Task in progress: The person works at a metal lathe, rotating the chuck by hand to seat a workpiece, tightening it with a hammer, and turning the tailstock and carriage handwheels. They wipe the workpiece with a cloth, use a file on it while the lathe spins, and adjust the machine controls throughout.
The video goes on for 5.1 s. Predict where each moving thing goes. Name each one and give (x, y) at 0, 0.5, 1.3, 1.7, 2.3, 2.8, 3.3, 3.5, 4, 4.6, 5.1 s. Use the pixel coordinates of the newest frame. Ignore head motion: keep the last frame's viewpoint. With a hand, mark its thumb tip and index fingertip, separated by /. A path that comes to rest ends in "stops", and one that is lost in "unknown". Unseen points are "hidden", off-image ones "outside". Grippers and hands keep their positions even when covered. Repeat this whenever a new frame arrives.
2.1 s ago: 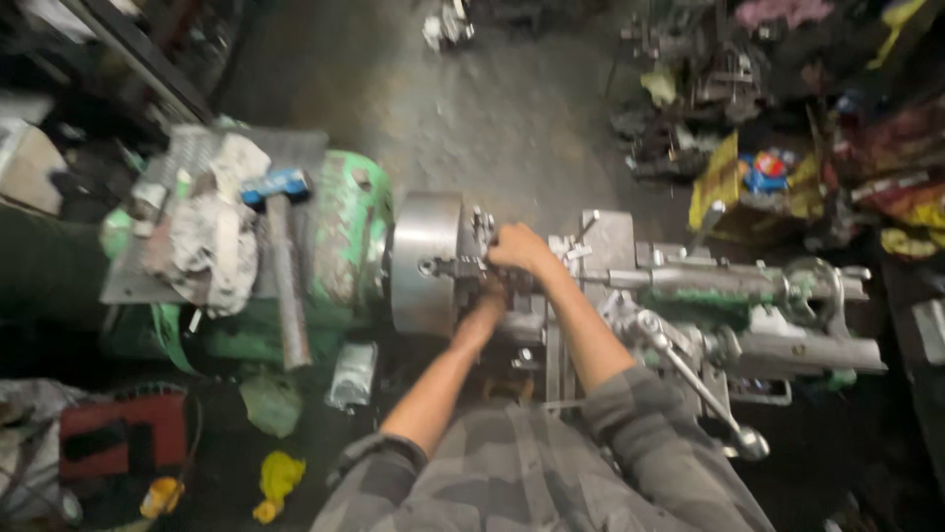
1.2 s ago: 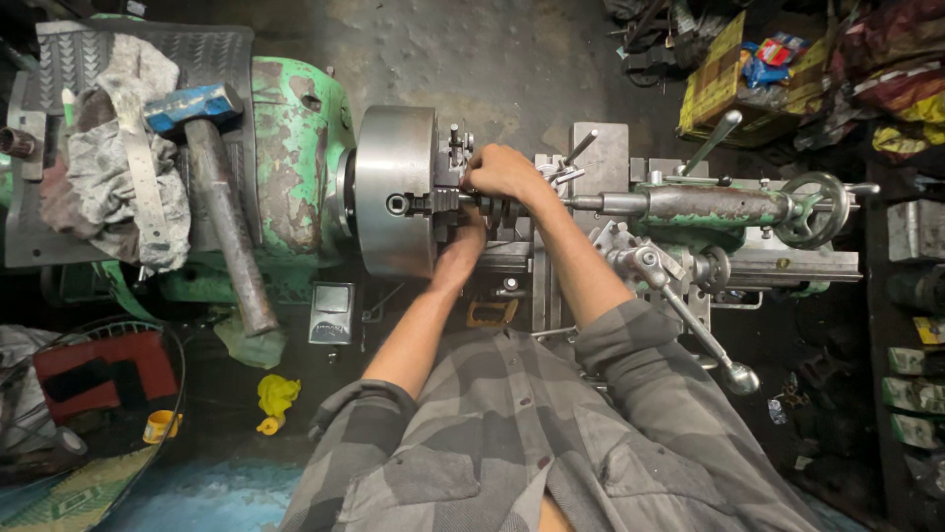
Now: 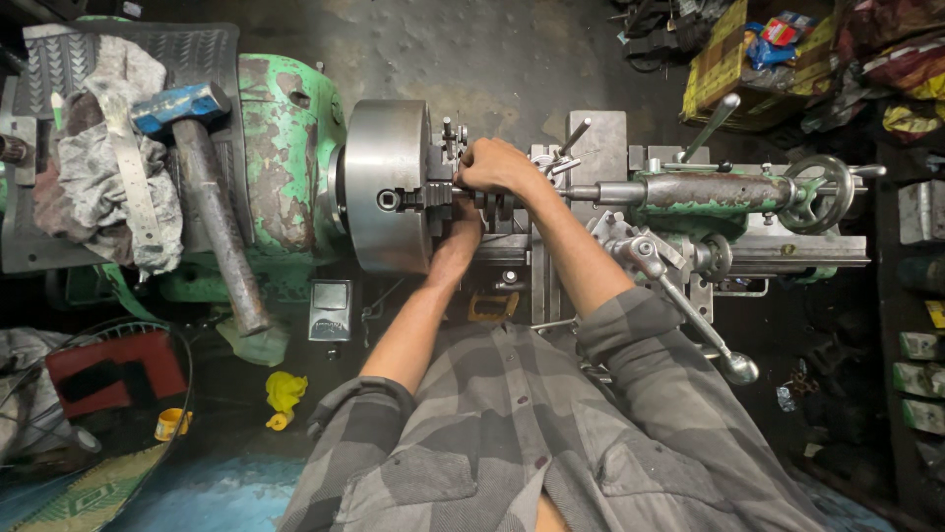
metal surface gauge with flat base plate: (455, 179) (454, 181) (459, 182) (456, 210) (458, 218) (462, 222) (463, 222) (464, 222) (463, 222) (463, 220) (457, 208)
left hand: (452, 192)/(448, 180) (467, 205)/(464, 185) (484, 228)/(482, 222) (447, 290)/(444, 284) (450, 287)/(450, 282) (453, 293)/(443, 288) (453, 297)/(447, 293) (454, 296)/(449, 293) (452, 296)/(445, 292) (450, 297)/(445, 292) (362, 325)/(338, 320)
right hand: (445, 177)/(450, 172) (442, 179)/(450, 171) (455, 156)/(452, 156) (553, 176)/(551, 158) (644, 244)/(649, 223) (606, 233)/(612, 227) (610, 240)/(619, 241) stops

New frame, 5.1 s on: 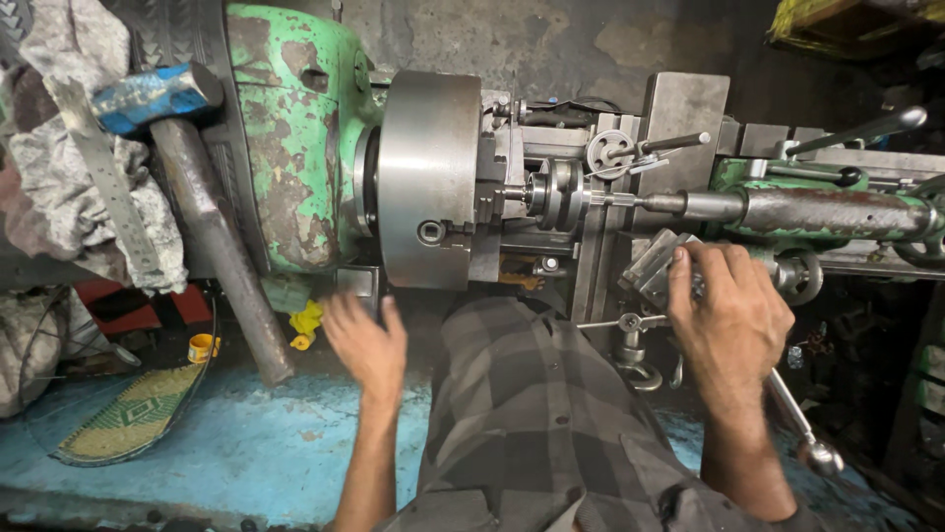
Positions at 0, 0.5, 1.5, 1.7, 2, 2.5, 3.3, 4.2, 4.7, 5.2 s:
left hand: (386, 298)/(360, 290) (324, 290)/(323, 289) (329, 285)/(323, 285) (333, 285)/(326, 286) (358, 292)/(324, 281) (386, 304)/(341, 285) (470, 280)/(455, 261) (483, 267)/(469, 250) (492, 274)/(472, 251) (494, 276)/(492, 268)
right hand: (681, 253)/(691, 257) (691, 251)/(698, 254) (688, 248)/(698, 253) (689, 249)/(698, 253) (690, 251)/(696, 252) (691, 249)/(697, 249) (716, 255)/(719, 251) (719, 268)/(720, 260) (725, 265)/(723, 261) (725, 262)/(722, 262)

